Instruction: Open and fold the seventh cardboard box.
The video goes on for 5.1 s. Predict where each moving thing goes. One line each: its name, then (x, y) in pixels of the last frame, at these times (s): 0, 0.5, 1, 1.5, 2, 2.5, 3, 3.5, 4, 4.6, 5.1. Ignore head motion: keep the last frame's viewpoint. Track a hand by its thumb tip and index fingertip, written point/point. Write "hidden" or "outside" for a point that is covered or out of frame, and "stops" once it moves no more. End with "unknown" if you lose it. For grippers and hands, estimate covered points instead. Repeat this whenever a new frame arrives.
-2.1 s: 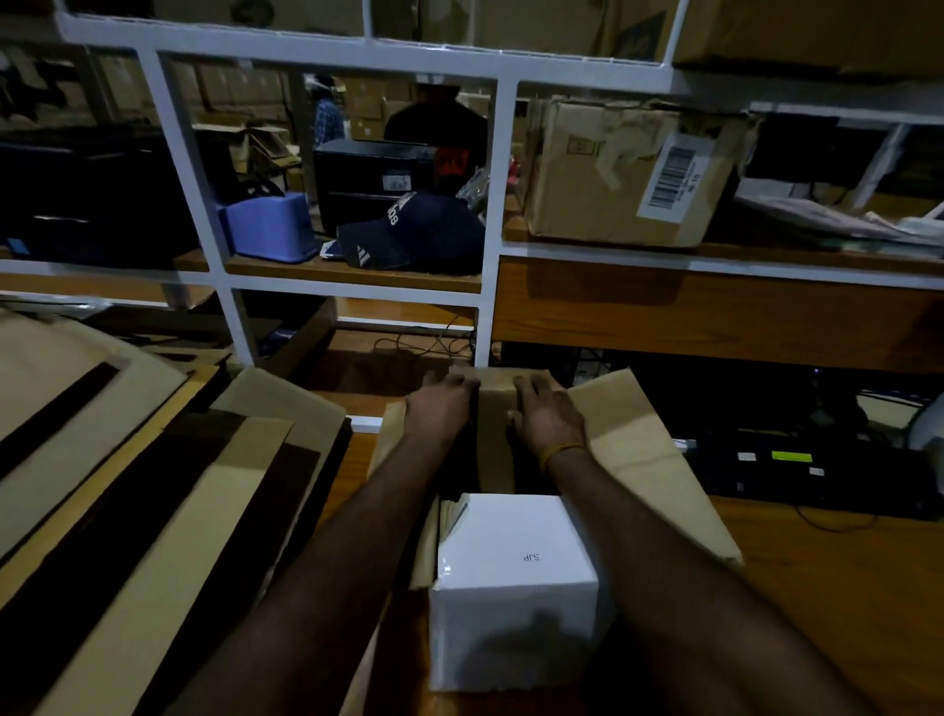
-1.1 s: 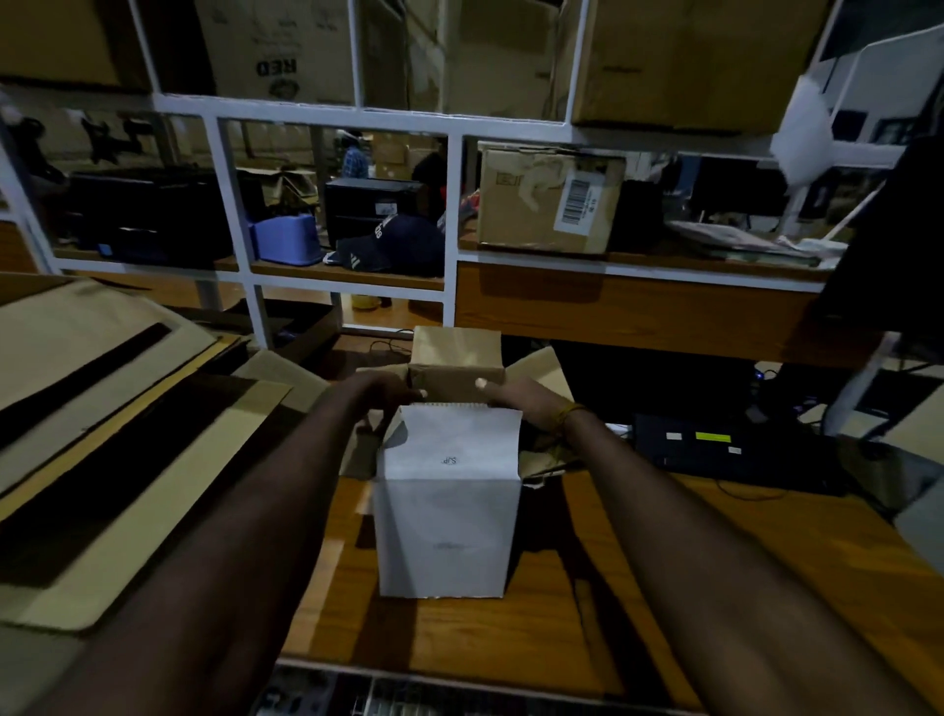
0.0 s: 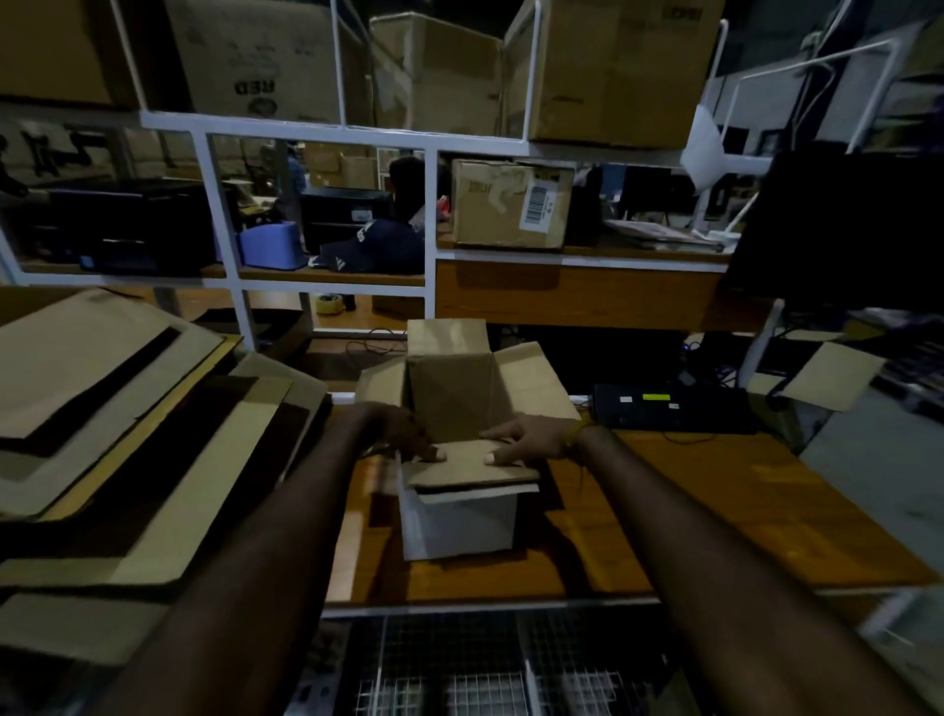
small open white-and-brown cardboard box: (460, 438) (455, 441) (460, 442) (459, 436) (457, 434) (456, 423) (458, 406) (447, 428) (426, 458) (406, 483) (382, 593)
left hand: (441, 457)/(427, 451) (429, 497)/(433, 459) (437, 481)/(436, 451) (435, 472)/(435, 446) (429, 484)/(427, 431) (422, 460)/(410, 434) (439, 440)/(422, 414) (421, 463)/(406, 432) (396, 518)/(386, 486) (373, 553)/(367, 514) (335, 658)/(334, 594)
right hand: (482, 459)/(484, 435) (487, 482)/(494, 453) (487, 476)/(494, 448) (489, 468)/(492, 443) (484, 470)/(498, 429) (486, 452)/(502, 418) (470, 435)/(489, 410) (451, 465)/(475, 441) (434, 533)/(465, 503) (417, 567)/(447, 527) (392, 690)/(428, 635)

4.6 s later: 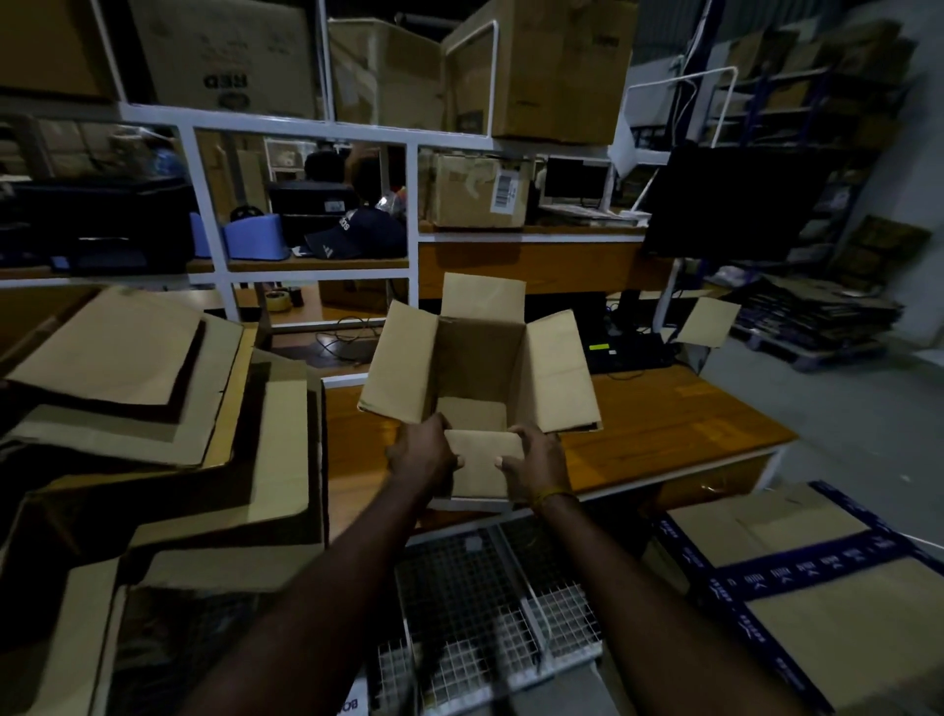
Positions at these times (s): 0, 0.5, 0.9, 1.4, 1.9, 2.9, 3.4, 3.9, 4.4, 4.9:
small open white-and-brown cardboard box: (478, 406) (499, 471) (468, 440) (305, 283) outside outside outside outside outside outside
left hand: (464, 461)/(451, 435) (474, 522)/(459, 483) (430, 506)/(411, 454) (234, 371)/(201, 291) outside outside outside outside outside outside
right hand: (500, 464)/(513, 434) (523, 528)/(538, 490) (482, 514)/(507, 465) (338, 380)/(376, 309) outside outside outside outside outside outside

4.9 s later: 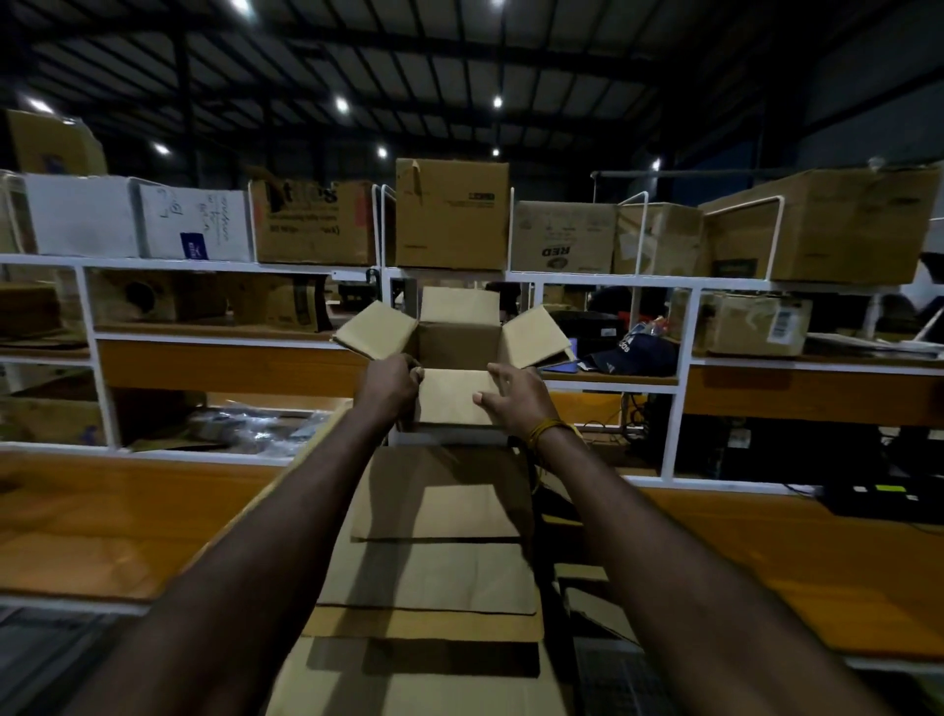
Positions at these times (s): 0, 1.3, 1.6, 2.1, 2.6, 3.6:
small open white-and-brown cardboard box: (457, 368) (455, 395) (455, 399) (457, 408) (445, 426) (432, 422)
left hand: (416, 368)/(417, 373) (413, 390)/(404, 384) (404, 399)/(407, 390) (418, 404)/(410, 386) (406, 422)/(396, 407) (458, 419)/(463, 421)
right hand: (476, 396)/(493, 366) (493, 387)/(497, 374) (497, 397)/(506, 395) (493, 406)/(503, 399) (483, 414)/(492, 412) (482, 419)/(488, 410)

